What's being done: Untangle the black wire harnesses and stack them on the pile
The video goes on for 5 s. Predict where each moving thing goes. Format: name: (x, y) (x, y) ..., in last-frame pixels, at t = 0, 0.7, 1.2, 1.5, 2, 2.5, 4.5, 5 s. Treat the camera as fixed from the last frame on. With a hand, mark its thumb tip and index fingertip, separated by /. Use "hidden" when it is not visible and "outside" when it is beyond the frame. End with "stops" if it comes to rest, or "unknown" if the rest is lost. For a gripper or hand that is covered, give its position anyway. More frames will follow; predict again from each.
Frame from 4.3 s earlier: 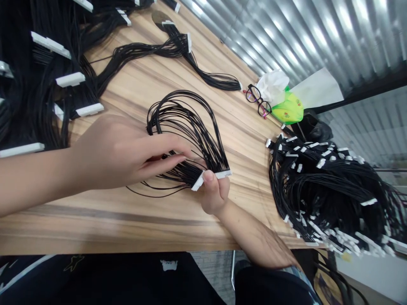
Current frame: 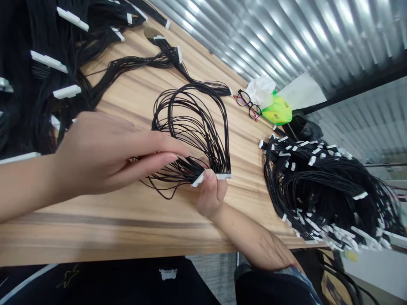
black wire harness with white connectors: (189, 131) (178, 132) (183, 141) (184, 148) (181, 154) (184, 134) stops
right hand: (205, 172)/(189, 169) (200, 171)/(181, 176) (199, 177)/(175, 177) (199, 177)/(174, 175) (201, 176)/(179, 180) (206, 168)/(192, 161) (206, 167)/(194, 160) unknown

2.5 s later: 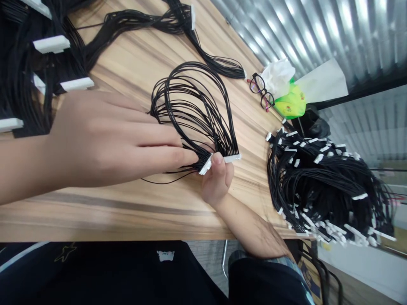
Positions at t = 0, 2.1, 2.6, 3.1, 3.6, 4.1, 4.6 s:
black wire harness with white connectors: (192, 114) (194, 115) (196, 113) (193, 115) (188, 111) (185, 110) (180, 124)

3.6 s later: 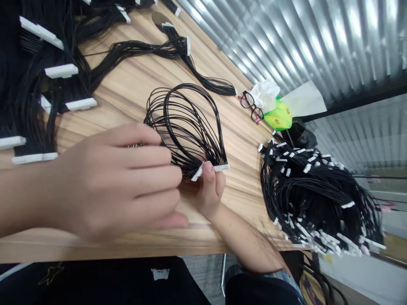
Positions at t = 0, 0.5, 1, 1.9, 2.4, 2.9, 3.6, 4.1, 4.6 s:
black wire harness with white connectors: (184, 127) (182, 127) (177, 140) (184, 131) (183, 132) (183, 130) (181, 142) (180, 152) (185, 127)
left hand: (182, 211)/(150, 200) (179, 158)/(175, 150) (173, 150)/(172, 148) unknown
right hand: (205, 166)/(193, 157) (203, 166)/(189, 158) (197, 174)/(176, 167) (200, 173)/(181, 164) (200, 165)/(181, 161) (207, 159)/(187, 163) (201, 173)/(183, 165) (199, 174)/(179, 167) (202, 171)/(181, 164)

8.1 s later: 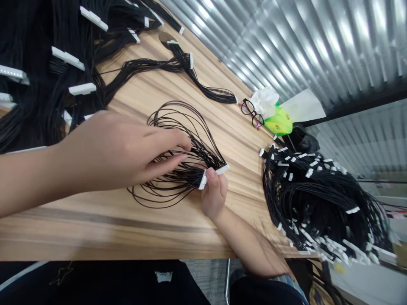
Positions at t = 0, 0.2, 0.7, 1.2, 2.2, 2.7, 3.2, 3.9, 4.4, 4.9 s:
black wire harness with white connectors: (184, 154) (182, 158) (184, 142) (185, 141) (175, 135) (179, 140) (180, 143) (145, 182) (287, 124) (399, 193)
left hand: (181, 156)/(176, 148) (181, 146)/(172, 142) (172, 160)/(185, 161) (171, 163)/(184, 168) (173, 165)/(173, 172) (180, 211)/(142, 201) (173, 151)/(176, 164) (206, 193)/(173, 181) (249, 155)/(269, 161) (359, 169)/(377, 163)
right hand: (208, 168)/(192, 168) (203, 176)/(181, 172) (206, 172)/(186, 168) (204, 169)/(183, 166) (191, 172)/(185, 184) (209, 161)/(192, 164) (202, 169)/(187, 163) (184, 172)/(168, 177) (302, 169)/(246, 171) (399, 246)/(381, 239)

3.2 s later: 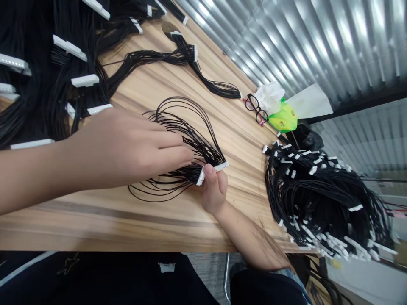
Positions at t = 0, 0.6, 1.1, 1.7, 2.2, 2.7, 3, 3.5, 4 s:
black wire harness with white connectors: (184, 137) (149, 176) (297, 117) (405, 191) hidden hidden hidden hidden hidden
left hand: (178, 145)/(179, 158) (212, 187)/(178, 175) (256, 150)/(276, 156) (364, 167)/(383, 161) (273, 139)/(280, 131) unknown
right hand: (206, 164)/(190, 158) (188, 166)/(171, 172) (310, 164)/(252, 166) (400, 243)/(383, 236) unknown

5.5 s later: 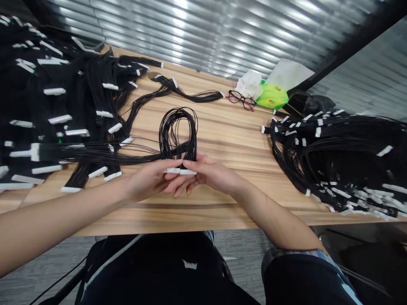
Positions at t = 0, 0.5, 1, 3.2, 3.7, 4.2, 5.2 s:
black wire harness with white connectors: (178, 131) (180, 125) (178, 130) (168, 123) (186, 135) (176, 138) (168, 134)
left hand: (182, 155)/(202, 170) (185, 162)/(194, 148) unknown
right hand: (180, 160)/(170, 183) (195, 161)/(196, 165) (187, 159)/(176, 180) (185, 161)/(184, 158) (186, 157)/(178, 171) (191, 160)/(182, 185) (191, 159)/(195, 183)

